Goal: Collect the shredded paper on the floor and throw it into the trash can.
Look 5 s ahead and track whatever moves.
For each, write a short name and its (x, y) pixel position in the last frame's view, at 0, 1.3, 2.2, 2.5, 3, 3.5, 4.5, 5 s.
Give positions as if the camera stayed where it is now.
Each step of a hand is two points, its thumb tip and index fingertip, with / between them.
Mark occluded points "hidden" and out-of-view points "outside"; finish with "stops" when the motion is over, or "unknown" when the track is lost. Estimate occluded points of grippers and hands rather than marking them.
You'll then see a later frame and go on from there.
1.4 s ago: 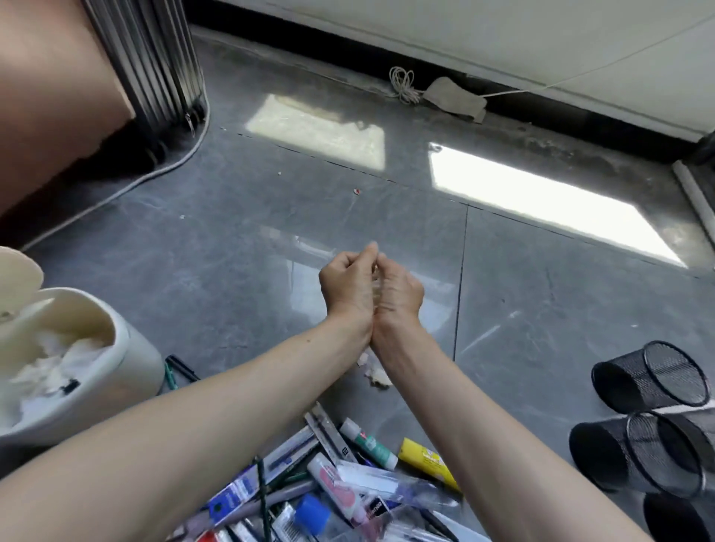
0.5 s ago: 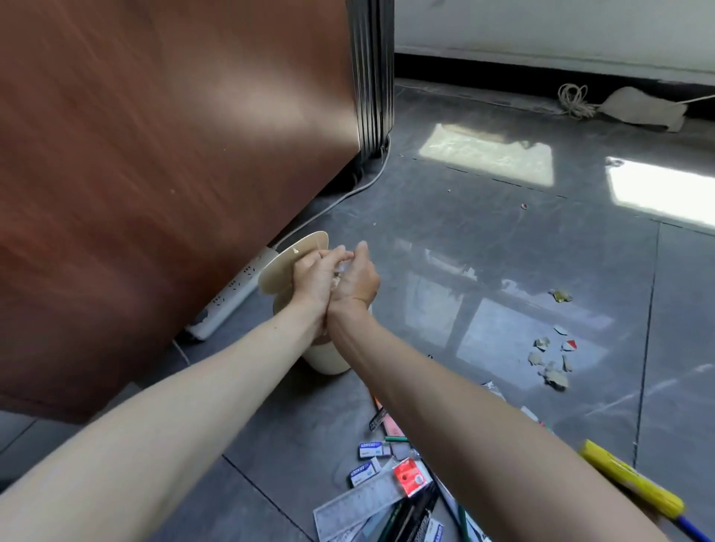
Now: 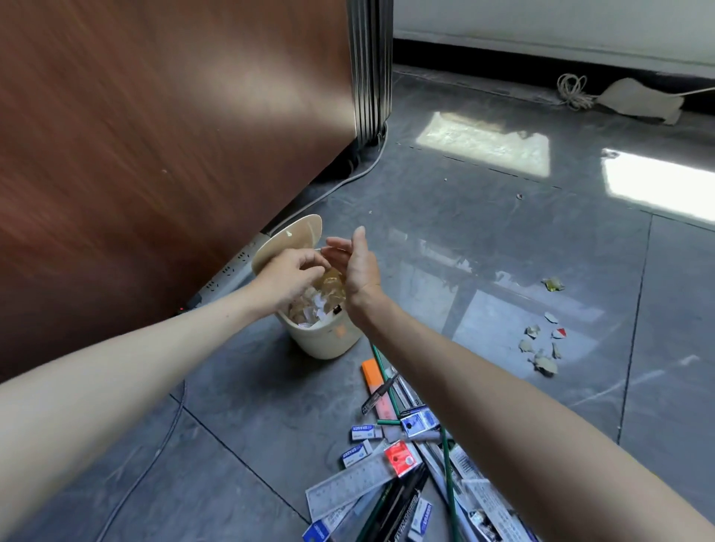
small bunch of paper scraps: (543, 341) (561, 343) (554, 326) (547, 326) (548, 330) (550, 333) (476, 324) (466, 325)
left hand: (320, 269)/(332, 269) (523, 338)/(545, 348) (527, 322)/(558, 296) (538, 342)/(547, 294) (568, 358)/(576, 348) (543, 325)/(558, 329) (474, 324)/(482, 317) (467, 323)/(475, 316)
right hand: (359, 230)/(323, 246) (568, 374)/(558, 371) (595, 348)/(596, 315) (562, 347)/(565, 309) (624, 365)/(624, 328) (626, 369)/(617, 342) (575, 344)/(572, 350) (536, 336)/(550, 326)

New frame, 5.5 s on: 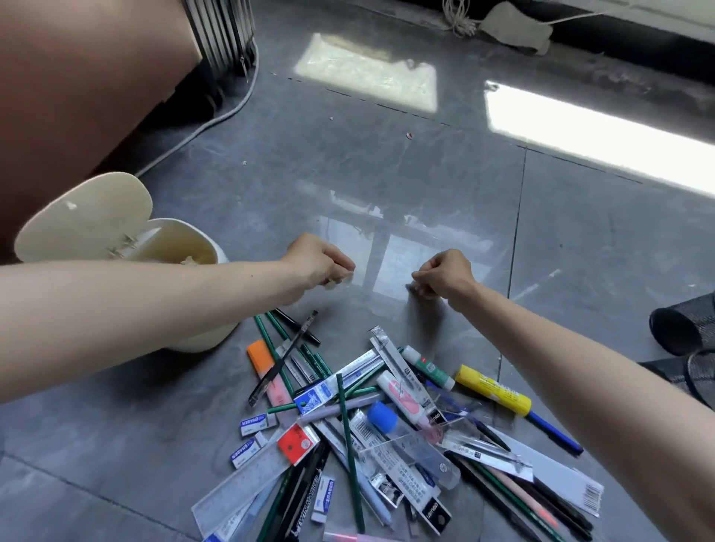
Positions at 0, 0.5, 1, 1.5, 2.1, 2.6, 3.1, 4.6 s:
small bunch of paper scraps: (338, 278) (187, 238) (168, 275) (179, 286) (167, 286) (167, 286) hidden hidden
cream trash can lid: (85, 218) (85, 218) (85, 218) (85, 218) (85, 218) (114, 209) (151, 253) (136, 231)
left hand: (338, 278)/(347, 271) (183, 228)/(196, 221) (152, 252)/(164, 253) (161, 280)/(175, 285) (127, 277)/(143, 271) (79, 249)/(12, 169) (192, 333)/(190, 268) (414, 307)/(442, 303)
right hand: (417, 281)/(425, 280) (225, 227)/(237, 230) (187, 252)/(191, 264) (221, 235)/(194, 231) (201, 266)/(213, 272) (204, 267)/(217, 269) (184, 248)/(214, 262) (489, 328)/(478, 324)

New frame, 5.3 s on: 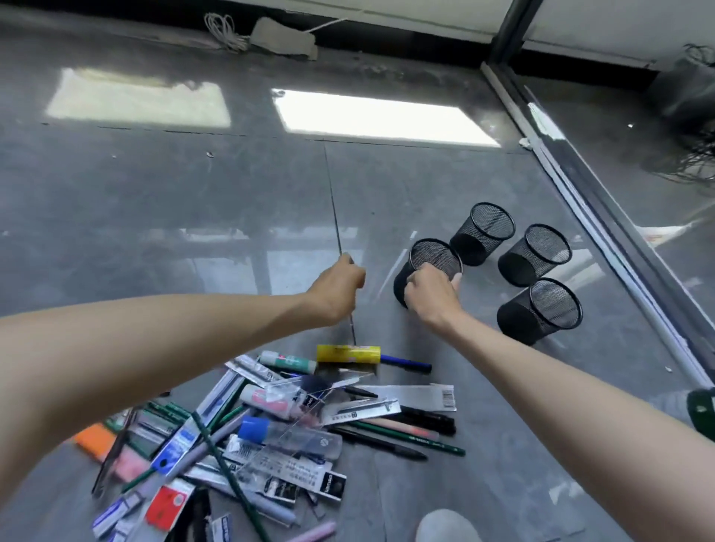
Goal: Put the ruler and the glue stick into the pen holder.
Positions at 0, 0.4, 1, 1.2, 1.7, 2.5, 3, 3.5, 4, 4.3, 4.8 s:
black mesh pen holder: (428, 268) (272, 264) (250, 284) stops
yellow glue stick: (349, 354) (349, 354) (349, 354) (333, 343) (268, 218) stops
ruler in sleeve with red label: (156, 520) (156, 520) (156, 520) (156, 520) (156, 520) outside (160, 522) (117, 427) (213, 406) (206, 380) (225, 376)
small transparent ruler: hidden hidden hidden hidden (302, 407) (184, 384) (199, 371) (197, 364) (201, 354) (203, 348) hidden
left hand: (339, 292)/(354, 283) (228, 328)/(237, 309) (265, 404)/(248, 380) (290, 445)/(284, 396) (263, 393)/(261, 391) outside outside/(126, 524) (92, 425)/(99, 447) (189, 422)/(185, 398) (177, 391)/(181, 375) (189, 389)/(190, 371)
right hand: (423, 289)/(415, 298) (270, 293)/(261, 290) (309, 380)/(312, 359) (306, 367)/(311, 345) (255, 353)/(272, 395) (184, 425)/(188, 451) (181, 409)/(185, 426) (166, 389)/(173, 417) (156, 382)/(146, 409) (184, 356)/(172, 398) (175, 358)/(169, 390)

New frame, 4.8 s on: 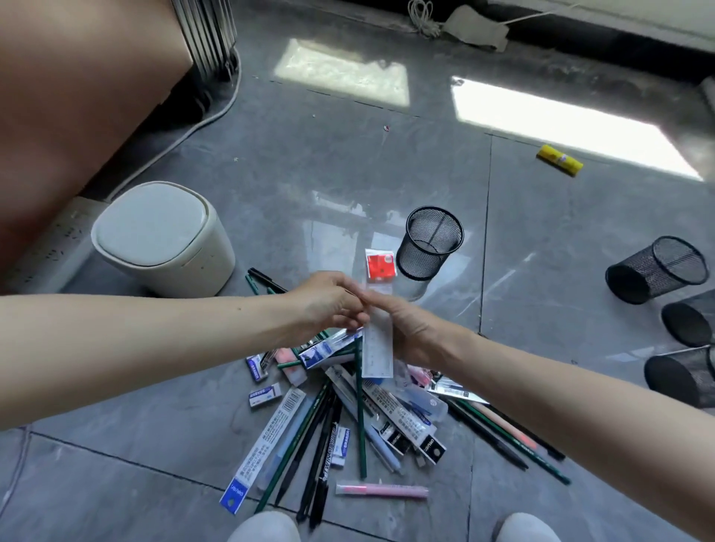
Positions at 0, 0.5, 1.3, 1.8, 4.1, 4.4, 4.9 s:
black mesh pen holder: (429, 242) (429, 242) (427, 245) (437, 216) stops
yellow glue stick: (560, 160) (560, 160) (560, 160) (560, 160) (657, 83) (653, 100) (662, 110)
ruler in sleeve with red label: (379, 315) (445, 219) (429, 223) (432, 187) stops
left hand: (354, 314)/(361, 300) (440, 205)/(441, 199) (420, 208)/(421, 197) (420, 228)/(423, 219) (592, 126)/(598, 122) (600, 137)/(599, 138) (574, 182)/(579, 170)
right hand: (356, 285)/(346, 308) (412, 217)/(419, 222) (458, 243)/(449, 245) (469, 226)/(467, 212) (549, 211)/(569, 206) (551, 210)/(568, 206) (574, 195)/(573, 198)

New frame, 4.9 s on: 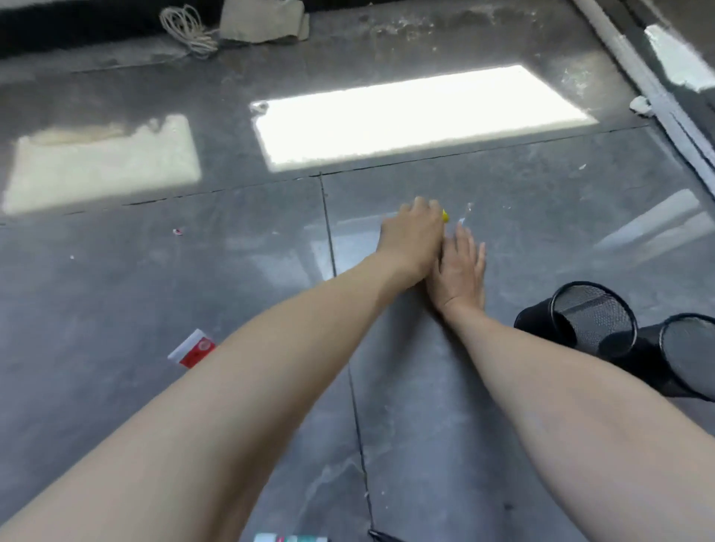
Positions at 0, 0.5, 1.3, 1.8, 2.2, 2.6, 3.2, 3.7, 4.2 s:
yellow glue stick: (442, 216) outside outside outside outside outside (97, 451) outside outside
green and white glue stick: (290, 538) (290, 538) hidden hidden outside (397, 428) (280, 460) (267, 459) outside
ruler in white barcode sleeve: outside outside outside outside outside (257, 453) (257, 347) (247, 332) (247, 332)
left hand: (425, 231)/(427, 208) (339, 540)/outside outside outside outside (216, 540)/outside (199, 392)/(173, 411) (184, 467)/(184, 497) outside
right hand: (432, 250)/(442, 231) (346, 404)/(355, 359) outside outside outside (304, 390)/(325, 386) (229, 422)/(224, 436) (249, 396)/(211, 456) outside

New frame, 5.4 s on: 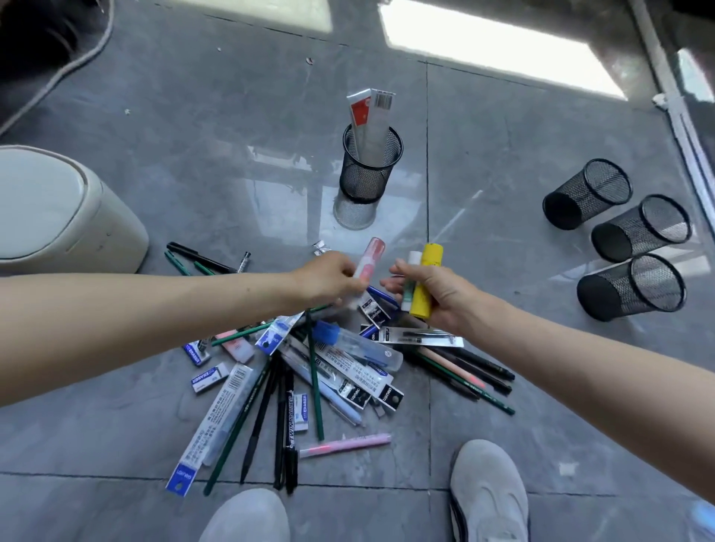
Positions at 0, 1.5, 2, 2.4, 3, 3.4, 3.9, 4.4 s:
yellow glue stick: (426, 280) (421, 104) (403, 108) (407, 122) (390, 106) (382, 133) (379, 160) (379, 160)
green and white glue stick: (410, 280) hidden hidden (372, 165) stops
pink and white glue stick: (368, 263) (408, 77) (382, 97) (376, 134) stops
clear glue bottle with blue cap: (357, 345) (357, 86) (361, 132) (356, 137) (358, 136) stops
left hand: (369, 284)/(362, 289) (359, 39)/(343, 58) (373, 123)/(362, 112) (367, 134)/(365, 109) (395, 101)/(395, 84) (385, 127)/(387, 106) (355, 155)/(359, 150) (182, 321)/(197, 304)
right hand: (389, 266)/(390, 274) (386, 90)/(399, 89) (371, 125)/(379, 105) (385, 136)/(379, 112) (367, 129)/(375, 112) (371, 158)/(389, 135) (390, 165)/(405, 134) (303, 294)/(281, 273)

